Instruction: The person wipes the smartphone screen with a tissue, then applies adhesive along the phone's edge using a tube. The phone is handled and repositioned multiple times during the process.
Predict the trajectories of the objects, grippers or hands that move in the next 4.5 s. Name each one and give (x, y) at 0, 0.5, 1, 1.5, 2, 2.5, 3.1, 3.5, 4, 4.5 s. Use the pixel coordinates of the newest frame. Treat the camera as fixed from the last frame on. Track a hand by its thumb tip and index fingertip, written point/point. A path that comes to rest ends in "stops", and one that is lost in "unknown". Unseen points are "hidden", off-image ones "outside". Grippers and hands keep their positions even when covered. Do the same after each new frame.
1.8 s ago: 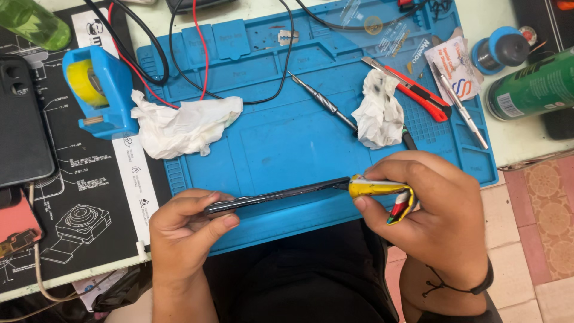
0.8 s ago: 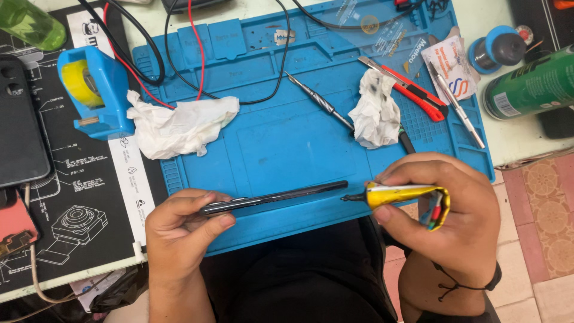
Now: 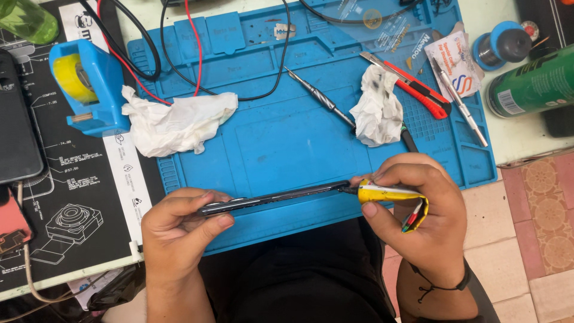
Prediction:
black smartphone: (274, 196) (272, 196) (271, 196) (272, 195) (271, 196) (270, 196) (268, 192) (271, 198) (274, 206) (317, 163)
yellow adhesive tube: (391, 194) (388, 193) (388, 192) (395, 188) (398, 188) (395, 188) (421, 187) (357, 214) (362, 211) (456, 216)
left hand: (225, 224)/(209, 197) (225, 224)/(208, 198) (223, 225)/(208, 199) (224, 224)/(207, 198) (223, 223)/(206, 199) (221, 224)/(205, 199) (221, 219)/(205, 199) (234, 221)/(228, 190) (279, 216)/(276, 191) (287, 199)/(280, 179)
right hand: (365, 202)/(382, 178) (361, 201)/(380, 178) (362, 200)/(380, 178) (367, 195)/(386, 173) (372, 193)/(392, 172) (369, 195)/(386, 173) (397, 201)/(402, 177) (345, 237)/(342, 218) (353, 229)/(346, 209) (454, 239)/(425, 201)

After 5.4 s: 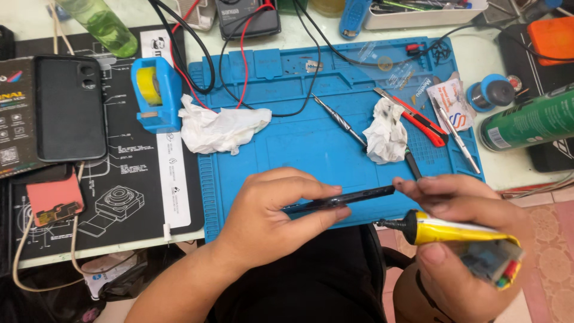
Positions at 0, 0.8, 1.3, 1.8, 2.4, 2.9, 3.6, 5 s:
black smartphone: (339, 200) (361, 208) (366, 205) (368, 204) (367, 204) (362, 205) (350, 209) (343, 213)
yellow adhesive tube: (459, 235) (457, 248) (461, 245) (471, 240) (465, 239) (458, 235) (445, 238) (428, 242)
left hand: (340, 217)/(335, 195) (364, 223)/(368, 197) (367, 221)/(370, 197) (365, 222)/(370, 196) (366, 222)/(368, 198) (359, 221)/(362, 197) (352, 222)/(355, 202) (339, 229)/(339, 207)
right hand: (416, 239)/(437, 203) (415, 243)/(444, 211) (420, 238)/(448, 208) (428, 237)/(458, 206) (426, 239)/(455, 209) (418, 231)/(447, 203) (404, 237)/(433, 208) (388, 236)/(415, 210)

